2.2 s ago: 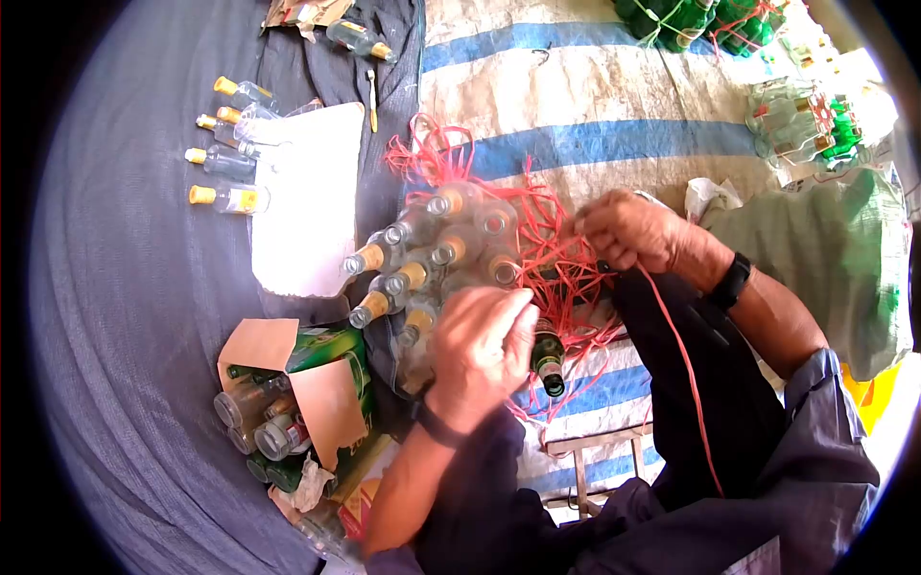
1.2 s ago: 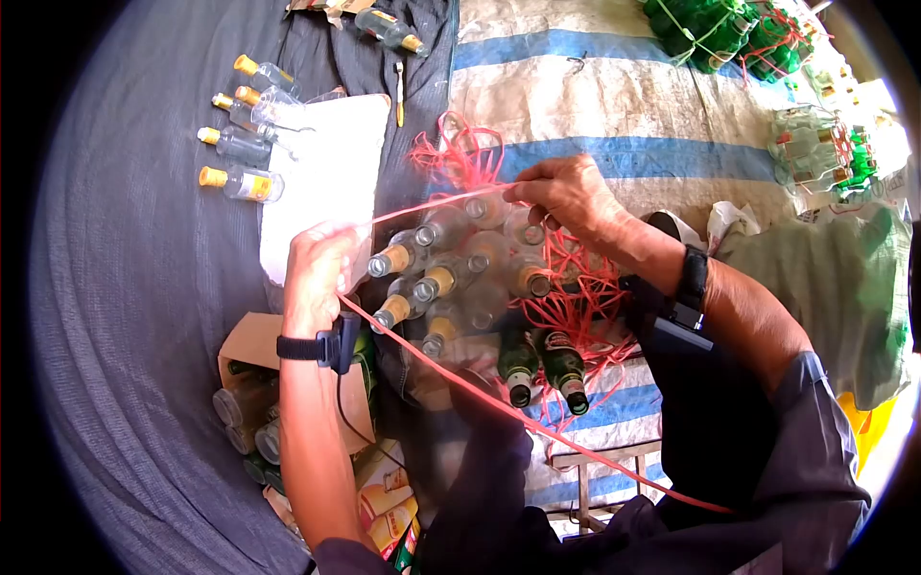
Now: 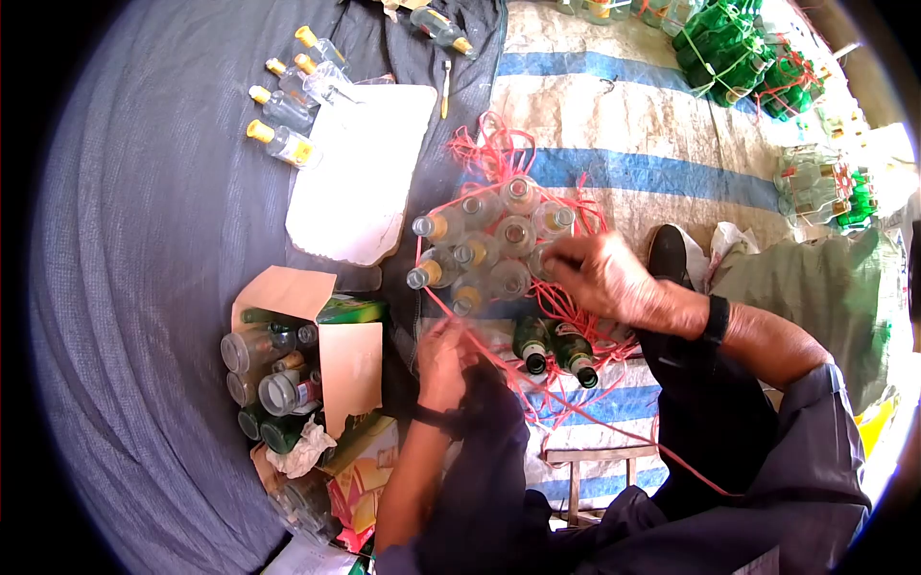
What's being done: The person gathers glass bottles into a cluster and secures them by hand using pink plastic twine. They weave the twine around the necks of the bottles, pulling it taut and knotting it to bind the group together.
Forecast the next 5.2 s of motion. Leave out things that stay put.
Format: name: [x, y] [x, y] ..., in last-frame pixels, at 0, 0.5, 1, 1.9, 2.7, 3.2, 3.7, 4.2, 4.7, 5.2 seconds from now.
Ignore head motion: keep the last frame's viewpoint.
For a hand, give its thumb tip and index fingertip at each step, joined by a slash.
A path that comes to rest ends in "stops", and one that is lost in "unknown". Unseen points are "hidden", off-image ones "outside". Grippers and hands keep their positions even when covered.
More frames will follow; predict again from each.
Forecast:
pink plastic twine strand: [468, 338] [512, 335] [522, 309] [574, 253] [576, 253] [576, 254] [578, 254] [582, 236] [657, 271] [585, 250]
left hand: [455, 314]/[460, 317] [489, 308]/[502, 314] [513, 313]/[507, 291] [546, 281]/[575, 253] [563, 279]/[580, 257] [574, 278]/[576, 255] stops
right hand: [555, 267]/[554, 267] [516, 344]/[531, 341] [541, 319]/[539, 323] [563, 296]/[568, 297] [579, 282]/[582, 286] [581, 274]/[580, 277] [587, 273]/[585, 270] [600, 246]/[598, 238] [579, 229]/[584, 224] [555, 224]/[559, 217]

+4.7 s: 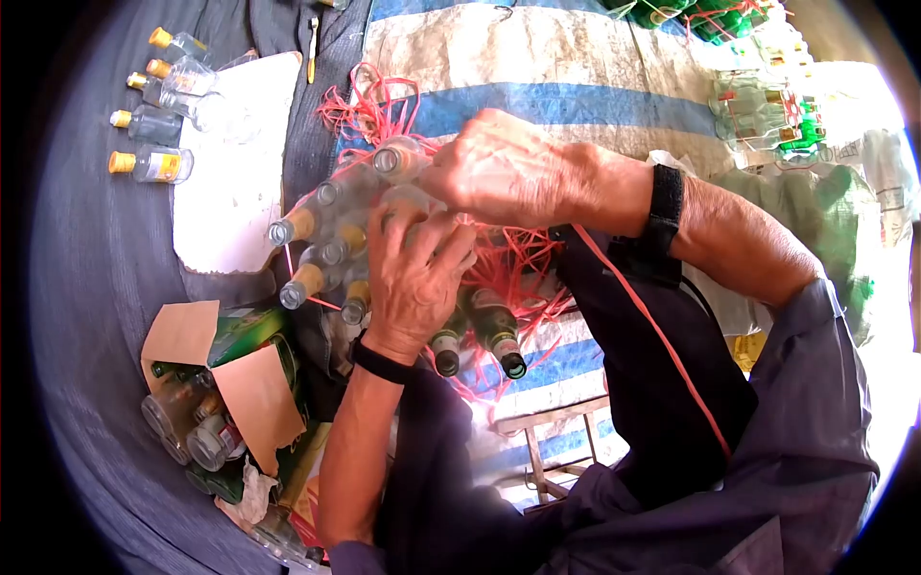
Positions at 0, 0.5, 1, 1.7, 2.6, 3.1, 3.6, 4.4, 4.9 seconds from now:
pink plastic twine strand: [583, 234] [479, 219] [470, 211] [469, 200] [518, 216] [486, 198] [484, 196] [460, 188] [448, 170]
left hand: [467, 251]/[468, 229] [466, 248]/[469, 229] [465, 250]/[468, 227] [469, 252]/[468, 224] [480, 248]/[464, 215] [480, 248]/[462, 220] [479, 250]/[464, 221] [478, 250]/[467, 225] [443, 194]/[433, 194]
right hand: [466, 192]/[472, 184] [430, 193]/[436, 181] [429, 179]/[420, 171] [437, 171]/[440, 158] [424, 177]/[420, 160] [428, 174]/[433, 152] [429, 171]/[439, 152] [444, 152]/[456, 148] [436, 156]/[459, 143]

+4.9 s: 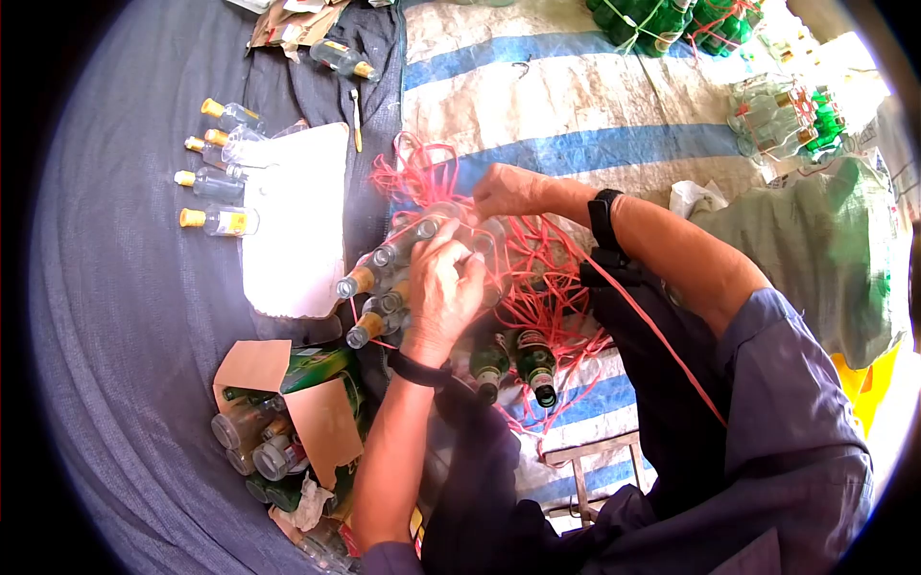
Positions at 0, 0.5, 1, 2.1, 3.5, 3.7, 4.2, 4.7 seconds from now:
pink plastic twine strand: [482, 230] [472, 230] [469, 232] [458, 265] [494, 237] [498, 230] [516, 240] [603, 350]
left hand: [474, 254]/[466, 255] [473, 263]/[468, 261] [466, 253]/[463, 251] [434, 304]/[429, 306] [476, 300]/[422, 261] [481, 310]/[423, 256] [402, 408]/[401, 391] [658, 570]/[647, 525]
right hand: [470, 220]/[490, 206] [469, 220]/[485, 209] [475, 220]/[500, 225] [489, 212]/[499, 217] [542, 218]/[561, 227] [543, 226]/[557, 237] [579, 252]/[587, 240] [655, 340]/[671, 318]

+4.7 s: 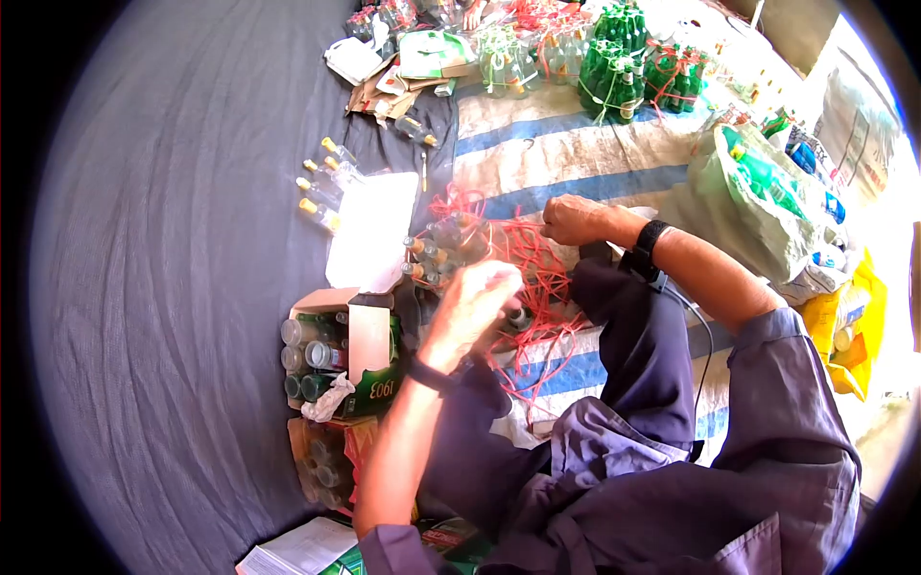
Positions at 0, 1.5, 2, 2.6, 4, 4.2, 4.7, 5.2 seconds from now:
pink plastic twine strand: [518, 234] [509, 290] [515, 288] [529, 263] [492, 224] [491, 223] [495, 223] [498, 212]
left hand: [515, 275]/[519, 273] [523, 303]/[528, 302] [532, 301]/[544, 302] [565, 309]/[567, 308] [450, 229]/[404, 232] [493, 236]/[445, 224] [489, 244]/[452, 218] [486, 248]/[457, 216]
right hand: [541, 226]/[558, 226] [544, 351]/[549, 339] [521, 268]/[526, 261] [492, 241]/[501, 243] [502, 221]/[508, 234] [501, 219]/[507, 234] [507, 218]/[514, 226] [510, 204]/[512, 210]

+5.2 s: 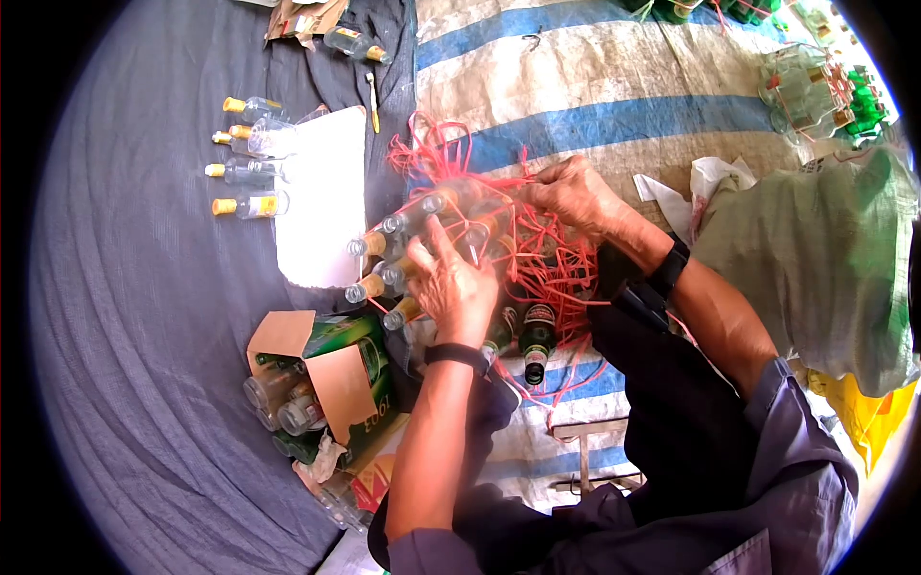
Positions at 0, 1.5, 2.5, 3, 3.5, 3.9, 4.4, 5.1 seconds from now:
pink plastic twine strand: [498, 210] [502, 199] [503, 203] [502, 207] [503, 209] [470, 181] [432, 178] [419, 175]
left hand: [480, 259]/[423, 215] [484, 229]/[479, 210] [424, 249]/[456, 209] [437, 255]/[455, 208] [440, 245]/[419, 170] [439, 249]/[406, 165] [435, 242]/[420, 160] [401, 198]/[415, 169]
right hand: [520, 195]/[524, 200] [529, 172]/[545, 177] [531, 182]/[560, 185] [541, 192]/[571, 199] [543, 196]/[574, 203] [493, 134]/[478, 133] [416, 146]/[420, 140] [410, 152]/[414, 143]

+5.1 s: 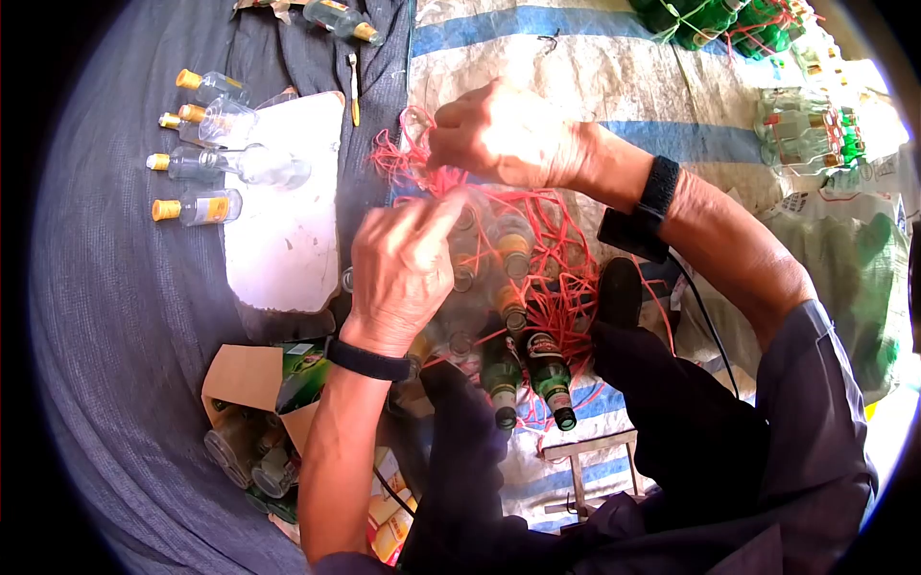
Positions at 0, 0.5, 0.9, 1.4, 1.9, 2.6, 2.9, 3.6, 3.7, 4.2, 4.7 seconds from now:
pink plastic twine strand: [463, 194] [460, 203] [438, 214] [428, 183] [421, 156] [404, 219] [400, 221] [403, 265] [403, 263] [406, 229] [400, 234]
left hand: [433, 222]/[459, 186] [434, 223]/[451, 197] [421, 230]/[423, 222] [423, 207]/[425, 206] [395, 189]/[398, 194] [367, 213]/[368, 219] [359, 213]/[361, 221] [357, 286]/[361, 286] [355, 281]/[359, 281] [364, 212]/[364, 215] [371, 270]/[369, 269]
right hand: [455, 161]/[458, 149] [465, 185]/[476, 169] [460, 198]/[478, 190] [419, 170]/[424, 148] [447, 176]/[444, 168] [445, 231]/[434, 210] [450, 235]/[457, 224] [451, 240]/[439, 222] [453, 239]/[440, 220] [455, 235]/[426, 208] [453, 238]/[432, 219]

